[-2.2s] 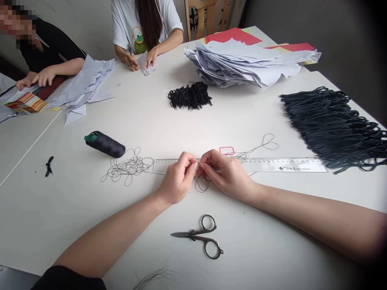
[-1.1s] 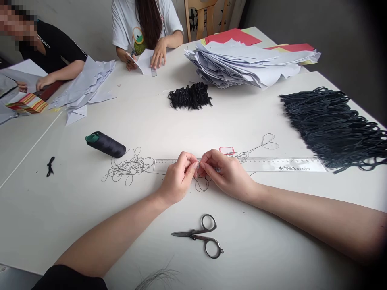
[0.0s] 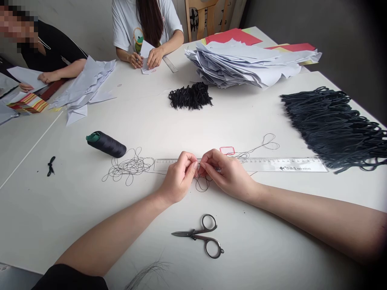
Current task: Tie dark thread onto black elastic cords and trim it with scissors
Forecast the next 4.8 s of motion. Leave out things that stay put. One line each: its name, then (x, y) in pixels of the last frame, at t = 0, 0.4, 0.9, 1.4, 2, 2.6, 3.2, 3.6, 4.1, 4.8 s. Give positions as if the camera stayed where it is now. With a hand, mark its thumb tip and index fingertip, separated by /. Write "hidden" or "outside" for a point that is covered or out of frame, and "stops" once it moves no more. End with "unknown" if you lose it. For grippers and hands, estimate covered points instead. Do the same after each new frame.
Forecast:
thin dark thread: (199, 168) (199, 167) (199, 167) (199, 167) (199, 168) (198, 168) (198, 166) (203, 164) (205, 162) (194, 146)
left hand: (197, 163)/(196, 167) (197, 164)/(196, 167) (197, 163)/(196, 168) (197, 164)/(196, 168) (195, 162)/(194, 167) (194, 160)/(193, 166) (192, 158)/(193, 157) (200, 160)/(200, 167) (204, 162)/(203, 159) (163, 139)/(171, 148)
right hand: (203, 164)/(204, 167) (203, 164)/(204, 167) (203, 164)/(204, 167) (204, 164)/(204, 168) (204, 165)/(204, 167) (204, 165)/(204, 167) (206, 162)/(207, 166) (210, 152)/(211, 158) (209, 151)/(210, 158) (225, 140)/(225, 146)

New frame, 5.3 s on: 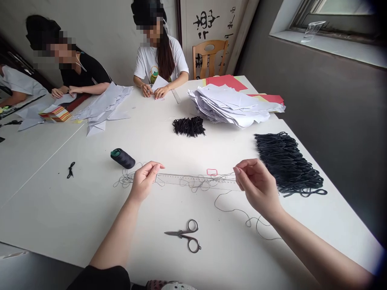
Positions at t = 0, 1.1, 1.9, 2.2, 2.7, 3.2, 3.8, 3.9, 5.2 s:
thin dark thread: (197, 176) (213, 205) (176, 201) (203, 210) (181, 182) (195, 209) (178, 182) (177, 191) (183, 200)
left hand: (159, 164)/(163, 169) (207, 217)/(210, 201) (111, 164)/(115, 156) (195, 209)/(200, 193) (140, 163)/(142, 163) (187, 196)/(191, 184) (125, 163)/(128, 160) (119, 166)/(123, 156) (169, 179)/(173, 169)
right hand: (235, 169)/(237, 171) (223, 208)/(220, 210) (221, 209)/(218, 210) (217, 213)/(214, 214) (229, 206)/(226, 208) (218, 212)/(214, 214) (228, 204)/(226, 206) (225, 205)/(224, 207) (220, 211)/(217, 213)

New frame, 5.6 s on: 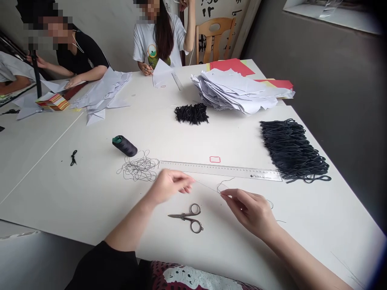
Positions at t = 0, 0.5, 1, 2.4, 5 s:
thin dark thread: (203, 184) (190, 194) (176, 169) (154, 167) (199, 170)
left hand: (194, 180)/(193, 184) (183, 177)/(186, 165) (135, 152)/(136, 150) (148, 159)/(149, 161) (203, 157)/(201, 162)
right hand: (227, 196)/(224, 197) (217, 201)/(214, 202) (225, 195)/(222, 197) (165, 167)/(163, 169) unknown

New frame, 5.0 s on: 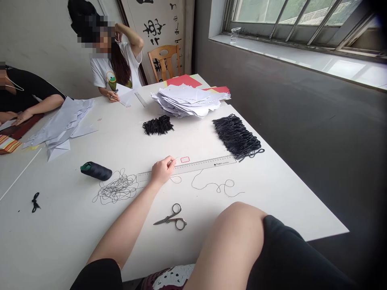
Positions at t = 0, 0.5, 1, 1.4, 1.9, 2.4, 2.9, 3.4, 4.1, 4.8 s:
thin dark thread: (174, 174) (175, 175) (176, 175) (177, 176) (184, 169) (187, 163) (177, 162) stops
left hand: (175, 162)/(174, 166) (175, 162)/(175, 166) (175, 162)/(175, 166) (176, 162)/(175, 167) (176, 162)/(175, 167) (175, 161)/(174, 167) (178, 157)/(179, 164) (176, 158)/(180, 161) (180, 162)/(186, 166) (180, 161)/(183, 167)

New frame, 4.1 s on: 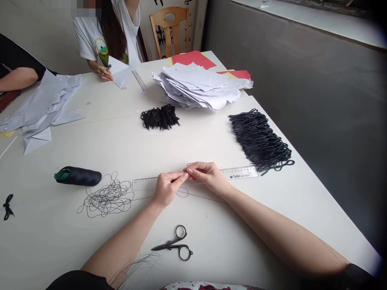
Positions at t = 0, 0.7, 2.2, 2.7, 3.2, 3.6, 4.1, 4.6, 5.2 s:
left hand: (188, 174)/(194, 179) (188, 174)/(192, 182) (189, 175)/(192, 184) (186, 172)/(190, 177) (186, 171)/(189, 175) (186, 171)/(188, 176) (187, 173)/(189, 179) (188, 173)/(190, 180) (184, 171)/(187, 175)
right hand: (187, 171)/(186, 175) (189, 170)/(186, 173) (188, 172)/(182, 173) (190, 167)/(184, 170) (189, 169)/(186, 171) (188, 169)/(186, 172) (189, 170)/(187, 174) (189, 169)/(188, 174) (187, 171)/(181, 167)

